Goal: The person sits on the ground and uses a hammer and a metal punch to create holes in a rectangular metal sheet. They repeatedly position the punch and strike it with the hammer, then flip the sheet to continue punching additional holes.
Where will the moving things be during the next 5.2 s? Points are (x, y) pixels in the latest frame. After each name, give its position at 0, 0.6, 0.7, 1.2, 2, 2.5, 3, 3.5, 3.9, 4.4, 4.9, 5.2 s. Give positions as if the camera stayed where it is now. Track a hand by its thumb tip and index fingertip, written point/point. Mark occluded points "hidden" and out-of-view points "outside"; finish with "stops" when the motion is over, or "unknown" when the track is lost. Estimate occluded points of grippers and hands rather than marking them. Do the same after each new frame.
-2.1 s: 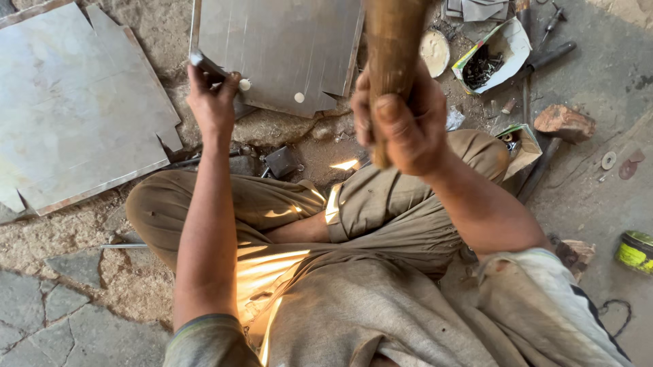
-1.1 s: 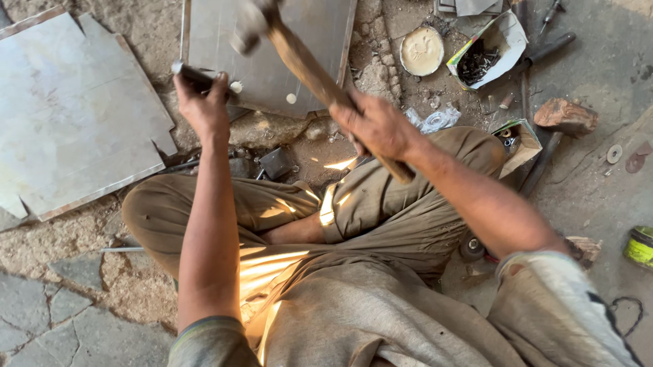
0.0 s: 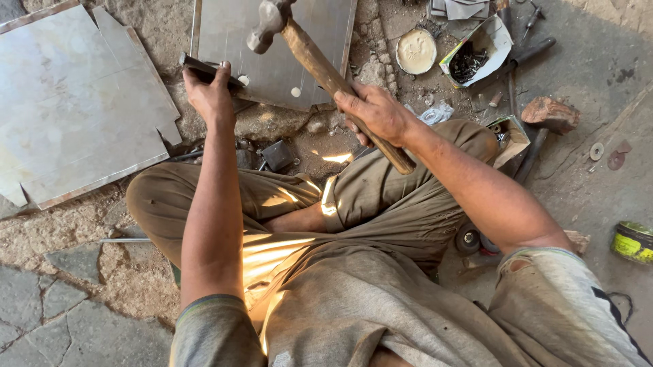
ball-peen hammer with wooden handle: (326, 76) (267, 57) (281, 56) (324, 70) (300, 39) (278, 56) (358, 112) (355, 112) (423, 45) (329, 70) (440, 61) (288, 78)
steel chisel punch: (211, 71) (227, 74) (221, 72) (207, 75) (215, 78) (224, 75) (215, 51) (216, 57) (219, 59) (206, 59) (219, 64) (221, 69)
left hand: (225, 66)/(197, 64) (243, 72)/(216, 59) (237, 69)/(206, 59) (223, 67)/(179, 74) (230, 70)/(203, 69) (229, 65)/(214, 69) (224, 54)/(215, 45) (225, 60)/(216, 53) (228, 68)/(223, 63) (216, 64)/(207, 55) (225, 69)/(220, 62) (229, 71)/(226, 64)
right hand: (342, 95)/(343, 109) (281, 73)/(298, 70) (291, 75)/(313, 76) (341, 90)/(340, 105) (324, 68)/(320, 84) (309, 89)/(325, 91) (373, 139)/(369, 149) (370, 139)/(365, 148) (411, 70)/(386, 65) (342, 98)/(345, 108) (402, 99)/(377, 92) (311, 108)/(322, 113)

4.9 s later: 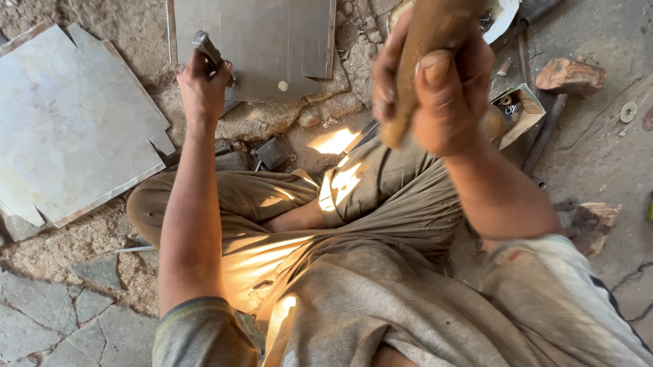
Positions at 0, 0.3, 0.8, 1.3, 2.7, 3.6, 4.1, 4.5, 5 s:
ball-peen hammer with wooden handle: (434, 36) (281, 68) (384, 44) (316, 151) (343, 176) (409, 161) (555, 143) (378, 96) (563, 142)
steel chisel punch: (214, 58) (217, 63) (217, 55) (182, 63) (160, 112) (271, 46) (285, 74) (265, 48) (271, 62)
notched metal sheet with two round marks: (252, 37) (252, 37) (252, 37) (252, 37) (159, 47) (146, 49) stops
left hand: (221, 63)/(215, 57) (225, 64)/(222, 58) (225, 62)/(220, 57) (201, 64)/(192, 56) (175, 101)/(163, 100) (276, 66)/(274, 45) (274, 81)/(277, 74) (272, 64)/(270, 46) (269, 73)/(266, 64)
right hand: (393, 83)/(368, 77) (308, 96)/(321, 99) (386, 107)/(367, 101) (325, 157)/(330, 167) (300, 97)/(318, 85) (405, 186)/(401, 172) (421, 175)/(413, 155) (384, 140)/(381, 138) (437, 168)/(418, 144)

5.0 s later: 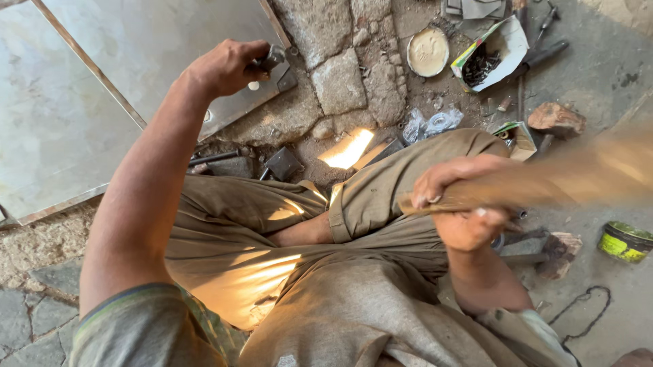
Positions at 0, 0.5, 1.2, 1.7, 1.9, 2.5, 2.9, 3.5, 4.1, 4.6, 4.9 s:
ball-peen hammer with wooden handle: (556, 181) (383, 107) (324, 93) (427, 93) (564, 118) (359, 98) (408, 63) (325, 55) (364, 195) stops
steel chisel punch: (268, 62) (252, 40) (241, 60) (238, 40) (239, 56) (208, 48) (209, 55) (237, 55) (230, 135) (184, 80) (179, 69)
notched metal sheet with two round marks: (163, 43) (163, 43) (163, 43) (163, 43) (163, 43) (163, 43) (163, 43) (163, 43) (163, 43) outside (299, 9)
left hand: (265, 73)/(263, 63) (256, 57)/(251, 39) (249, 63)/(238, 57) (243, 54)/(234, 41) (240, 63)/(236, 57) (219, 52)/(203, 39) (221, 55)/(208, 47) (241, 55)/(227, 44) (232, 113)/(230, 119) (206, 79)/(186, 68) (191, 57)/(181, 52)
right hand: (439, 192)/(422, 168) (390, 145)/(377, 144) (342, 121)/(344, 124) (428, 145)/(403, 138) (433, 147)/(421, 127) (369, 136)/(358, 133) (402, 126)/(376, 114) (337, 90)/(340, 89) (333, 116)/(347, 104) (311, 47)/(315, 46) (314, 99)/(315, 103)

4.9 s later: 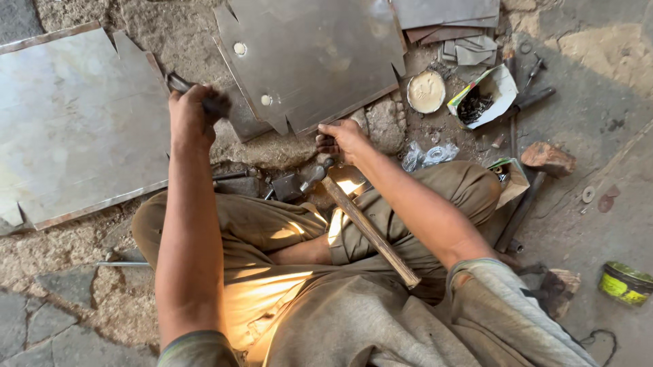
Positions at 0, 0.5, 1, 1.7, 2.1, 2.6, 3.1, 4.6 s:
ball-peen hammer with wooden handle: (362, 224) (367, 212) (388, 145) (329, 108) (385, 119) (553, 112) (368, 108) (312, 104)
steel chisel punch: (197, 95) (254, 65) (261, 71) (263, 85) (242, 69) (249, 77) (225, 79) (221, 90)
left hand: (209, 85)/(200, 80) (261, 75)/(256, 62) (262, 87)/(261, 73) (259, 94)/(256, 88) (248, 81)/(241, 68) (254, 90)/(246, 75) (235, 86)/(225, 73) (232, 93)/(219, 84)
right hand: (320, 128)/(320, 132) (346, 218)/(353, 203) (381, 166)/(378, 167) (339, 137)/(346, 137) (383, 157)/(377, 159) (492, 137)/(460, 97) (361, 141)/(363, 145) (309, 134)/(320, 137)

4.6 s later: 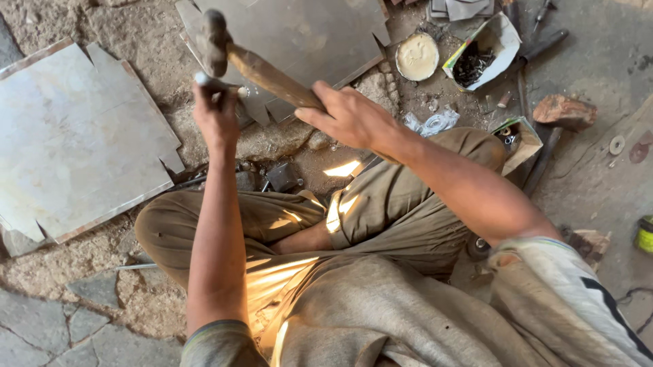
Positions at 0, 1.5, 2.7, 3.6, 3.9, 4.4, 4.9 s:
ball-peen hammer with wooden handle: (286, 89) (348, 84) (340, 76) (352, 98) (359, 110) (359, 107) (369, 101)
steel chisel punch: (217, 85) (213, 75) (211, 87) (216, 64) (238, 58) stops
left hand: (228, 86)/(214, 79) (224, 64)/(202, 62) (215, 68)/(181, 82) (225, 60)/(215, 49) (246, 65)/(238, 56) (249, 69)/(242, 55) (248, 71)/(241, 59)
right hand: (305, 118)/(319, 120) (360, 100)/(361, 107) (344, 90)/(340, 96) (360, 118)/(358, 127) (367, 131)/(364, 139) (368, 125)/(364, 132) (379, 123)/(369, 128)

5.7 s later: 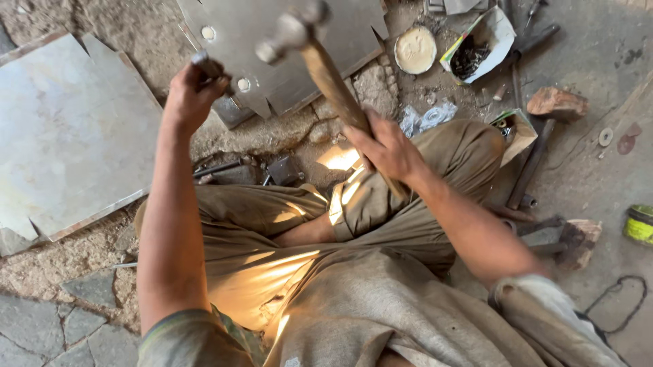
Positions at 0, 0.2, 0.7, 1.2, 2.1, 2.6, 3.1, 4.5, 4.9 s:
ball-peen hammer with wooden handle: (340, 100) (352, 153) (335, 191) (296, 174) (355, 192) (355, 192) (355, 192) (355, 192) (352, 176)
steel chisel punch: (213, 73) (204, 130) (182, 58) (177, 111) (188, 150) (195, 174) stops
notched metal sheet with two round marks: (284, 35) (284, 35) (267, 18) (230, 14) (172, 70) (172, 70) (172, 70) (180, 69) (196, 82)
small hollow steel socket: (529, 202) (529, 202) (529, 202) (529, 202) (512, 193) (507, 191) (366, 108) (259, 110) hidden
left hand: (225, 83)/(221, 76) (204, 126)/(198, 127) (198, 61)/(192, 61) (147, 102)/(150, 103) (135, 162)/(118, 165) (209, 197)/(197, 192) (235, 81)/(230, 89) (226, 94)/(224, 94) (238, 115)/(239, 117)
right hand: (355, 134)/(358, 136) (348, 157)/(349, 165) (312, 179)/(313, 188) (264, 164)/(269, 164) (428, 173)/(455, 159) (496, 189)/(500, 183) (376, 119)/(380, 89) (273, 116)/(273, 85) (335, 147)/(350, 114)

